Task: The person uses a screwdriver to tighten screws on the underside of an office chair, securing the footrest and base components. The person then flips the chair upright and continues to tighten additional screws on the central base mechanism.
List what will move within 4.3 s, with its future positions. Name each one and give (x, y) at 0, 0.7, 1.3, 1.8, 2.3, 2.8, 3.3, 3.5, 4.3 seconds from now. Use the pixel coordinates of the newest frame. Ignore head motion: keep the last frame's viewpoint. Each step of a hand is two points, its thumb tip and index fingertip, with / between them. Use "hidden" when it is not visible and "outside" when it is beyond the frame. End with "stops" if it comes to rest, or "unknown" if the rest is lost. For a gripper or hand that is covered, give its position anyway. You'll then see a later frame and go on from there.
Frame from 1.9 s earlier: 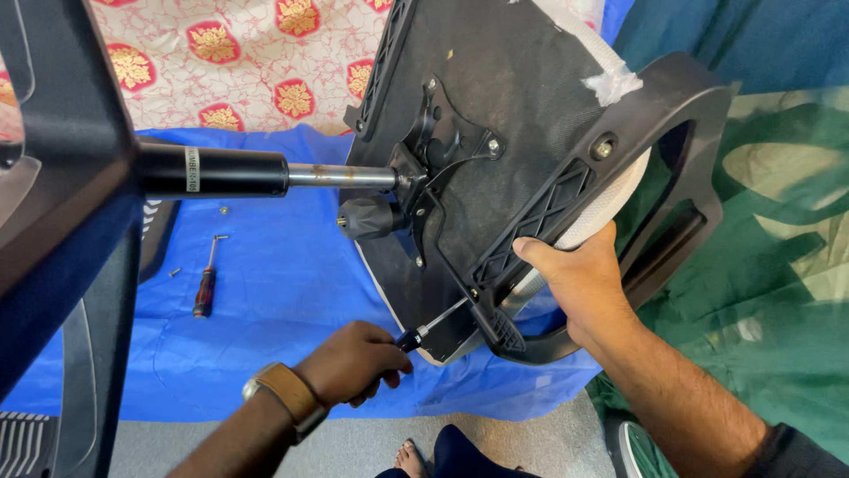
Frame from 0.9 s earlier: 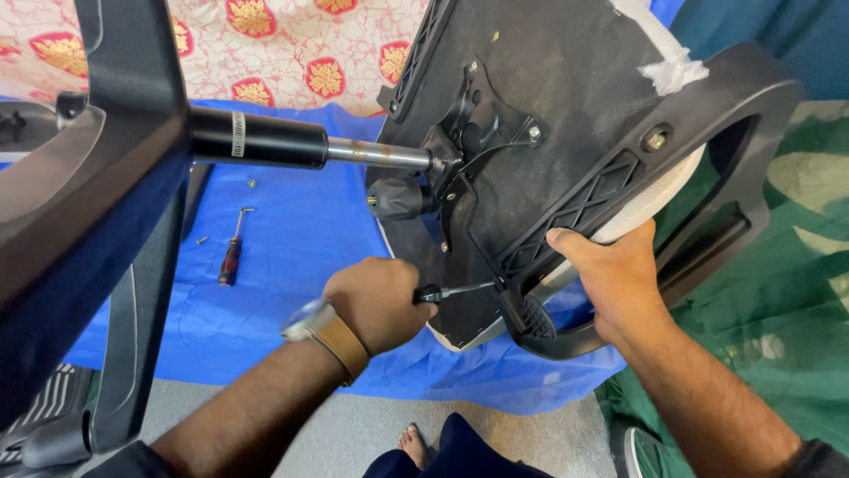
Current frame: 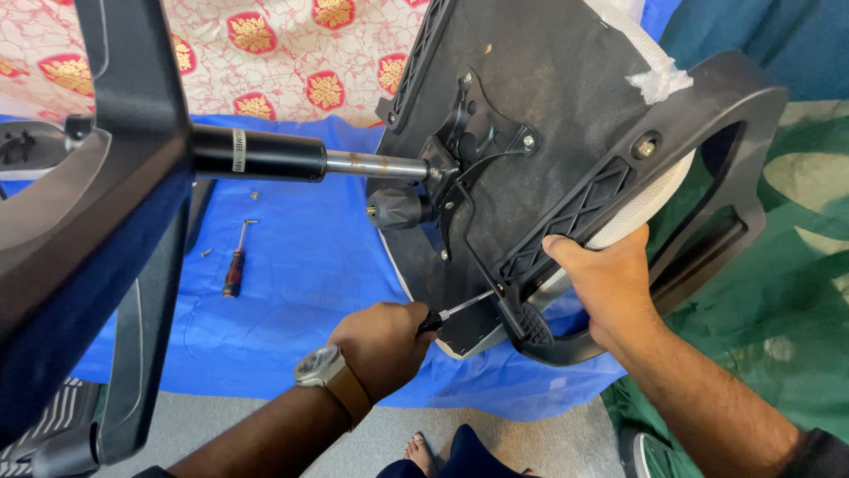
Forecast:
black-handled screwdriver: (430, 321) (422, 316) (434, 302) (417, 320) (424, 320) (424, 326) (427, 324) (426, 323) (408, 279)
left hand: (432, 338)/(412, 336) (418, 319)/(422, 341) (425, 320)/(413, 313) (413, 317)/(416, 343) (428, 332)/(412, 336) (420, 326)/(426, 353) (434, 329)/(423, 330) (430, 335)/(412, 335) (393, 312)/(391, 283)
right hand: (550, 239)/(589, 199) (543, 240)/(576, 207) (553, 239)/(589, 195) (539, 236)/(583, 209) (540, 239)/(586, 193) (544, 245)/(562, 210) (539, 240)/(563, 204) (543, 243)/(566, 210) (629, 268)/(638, 228)

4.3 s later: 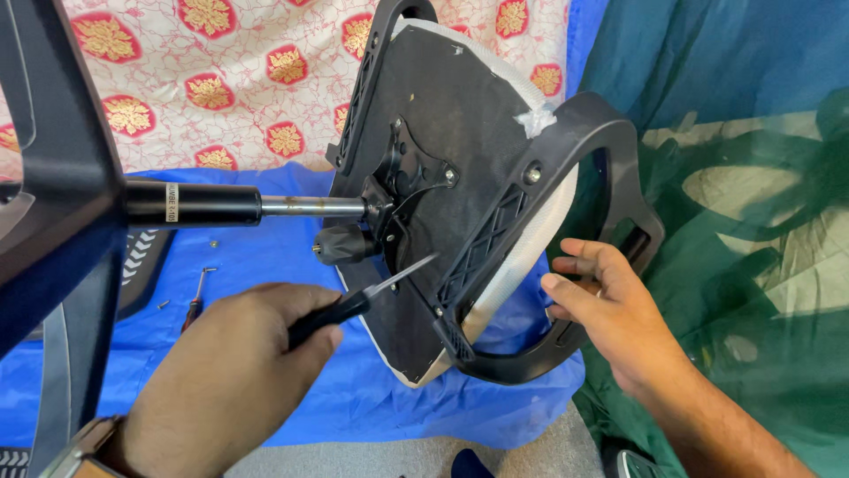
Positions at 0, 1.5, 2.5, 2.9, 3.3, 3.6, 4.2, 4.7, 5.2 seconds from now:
black-handled screwdriver: (350, 305) (477, 214) (486, 200) (475, 206) (476, 204) (466, 211) (454, 216) (457, 207) (471, 183)
left hand: (335, 337)/(335, 311) (465, 235)/(460, 211) (469, 223)/(468, 207) (456, 227)/(463, 216) (455, 228)/(461, 212) (446, 237)/(454, 211) (424, 244)/(433, 212) (435, 234)/(438, 202) (442, 219)/(447, 178)
right hand: (552, 280)/(561, 245) (554, 210)/(564, 170) (548, 211)/(570, 158) (546, 222)/(559, 176) (553, 225)/(565, 172) (551, 236)/(565, 176) (546, 231)/(553, 180) (548, 231)/(553, 182) (551, 236)/(566, 158)

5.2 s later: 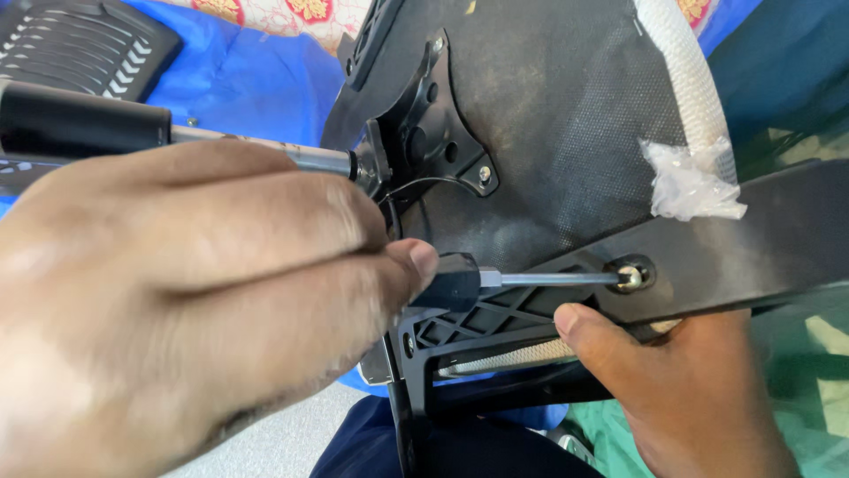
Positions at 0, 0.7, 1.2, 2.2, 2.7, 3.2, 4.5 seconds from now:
black-handled screwdriver: (448, 281) (434, 288) (462, 281) (427, 275) (456, 290) (454, 294) (471, 277)
left hand: (365, 339)/(397, 261) (424, 317)/(384, 327) (415, 326)/(404, 267) (369, 312)/(349, 298) (403, 341)/(409, 263) (430, 301)/(421, 353) (425, 282)/(404, 318)
right hand: (574, 324)/(652, 204) (559, 317)/(608, 246) (562, 321)/(642, 217) (552, 312)/(598, 274) (568, 314)/(608, 275) (572, 296)/(634, 229) (575, 292)/(652, 213)

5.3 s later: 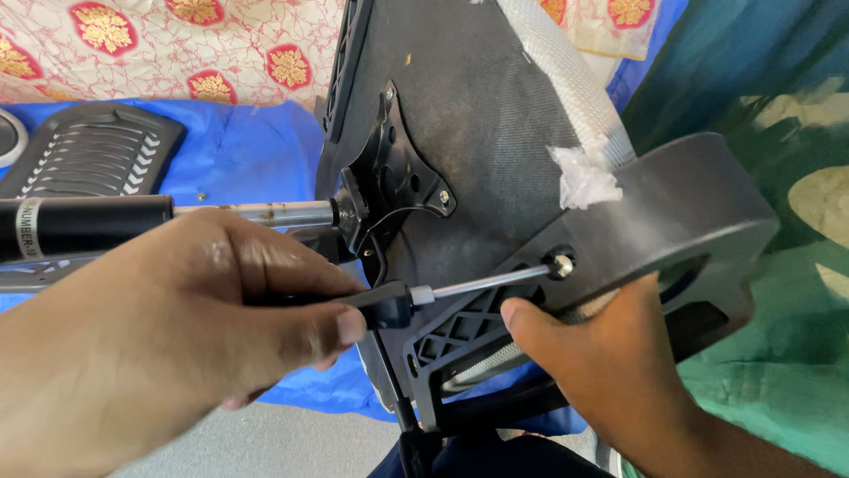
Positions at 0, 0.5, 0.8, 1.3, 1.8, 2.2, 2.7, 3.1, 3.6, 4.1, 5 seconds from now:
black-handled screwdriver: (382, 305) (404, 301) (419, 280) (411, 280) (401, 278) (439, 285) (422, 276) (405, 271) (398, 268) (403, 284) (395, 261)
left hand: (348, 335)/(347, 322) (364, 353)/(370, 298) (385, 319)/(381, 284) (386, 283)/(382, 326) (400, 282)/(358, 335) (443, 317)/(372, 312) (364, 329)/(388, 294) (393, 308)/(364, 325) (392, 290)/(353, 314) (391, 316)/(346, 328) (371, 291)/(346, 301)
right hand: (512, 311)/(535, 273) (524, 308)/(540, 271) (530, 285)/(586, 203) (522, 272)/(598, 185) (514, 284)/(581, 205) (525, 273)/(599, 190) (527, 271)/(602, 185) (523, 265)/(595, 184) (552, 255)/(575, 174) (654, 242)/(648, 91) (597, 212)/(613, 98)

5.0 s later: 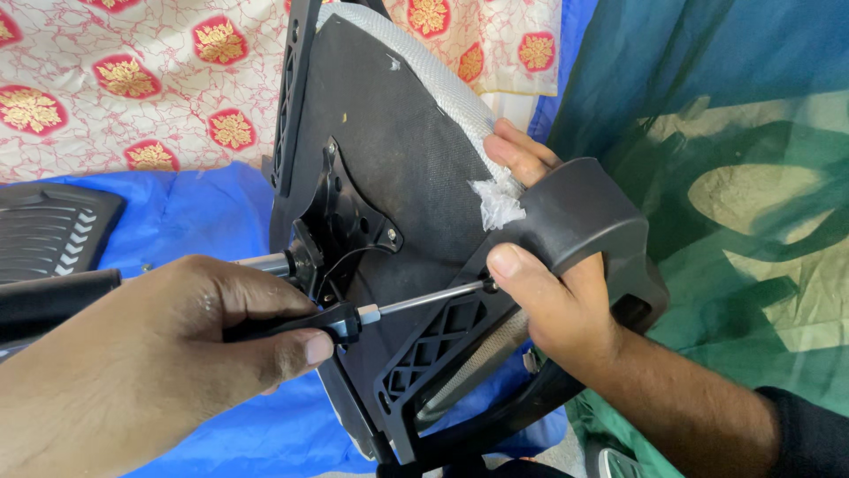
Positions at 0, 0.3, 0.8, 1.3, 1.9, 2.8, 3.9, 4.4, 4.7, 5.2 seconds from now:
black-handled screwdriver: (334, 324) (336, 335) (352, 331) (351, 357) (346, 343) (353, 366) (341, 358) (333, 350) (357, 343) (344, 335)
left hand: (311, 358)/(288, 373) (319, 380)/(308, 374) (327, 378)/(316, 333) (336, 392)/(332, 396) (340, 386)/(341, 369) (346, 406)/(336, 414) (345, 391)/(327, 393) (333, 394)/(301, 388) (296, 415)/(289, 391) (328, 370)/(298, 369)
right hand: (502, 256)/(499, 154) (504, 259)/(496, 149) (506, 265)/(498, 158) (499, 269)/(498, 159) (501, 265)/(496, 157) (502, 276)/(495, 156) (547, 246)/(503, 158) (523, 253)/(501, 152) (534, 250)/(503, 155) (539, 254)/(515, 155)

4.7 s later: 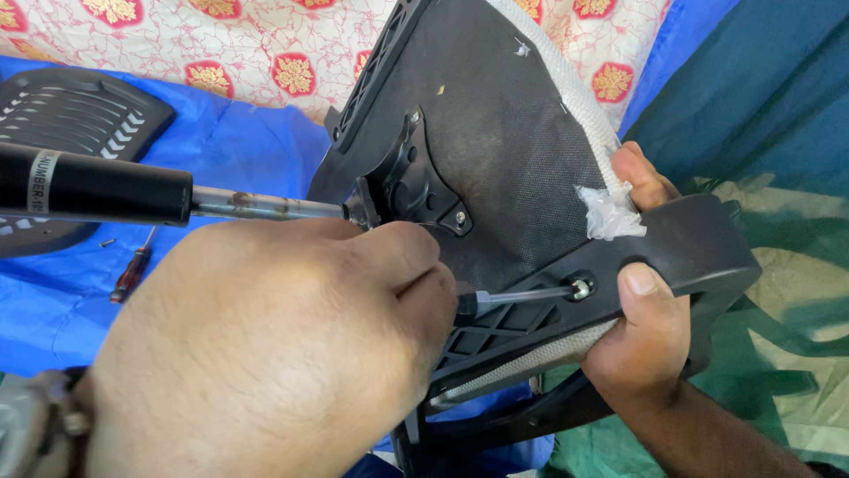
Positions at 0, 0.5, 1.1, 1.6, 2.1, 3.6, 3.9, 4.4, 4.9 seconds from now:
black-handled screwdriver: (463, 305) (433, 297) (430, 297) (448, 285) (455, 268) (453, 468) (425, 470) (414, 471) (414, 466)
left hand: (387, 356)/(387, 331) (413, 324)/(377, 315) (436, 331)/(392, 311) (446, 315)/(398, 300) (439, 297)/(417, 273) outside outside outside outside
right hand: (641, 270)/(623, 176) (654, 275)/(637, 180) (659, 269)/(637, 173) (659, 248)/(637, 159) (667, 260)/(654, 163) (758, 354)/(759, 318) (587, 389)/(620, 325) (609, 393)/(615, 340) (668, 297)/(634, 320)

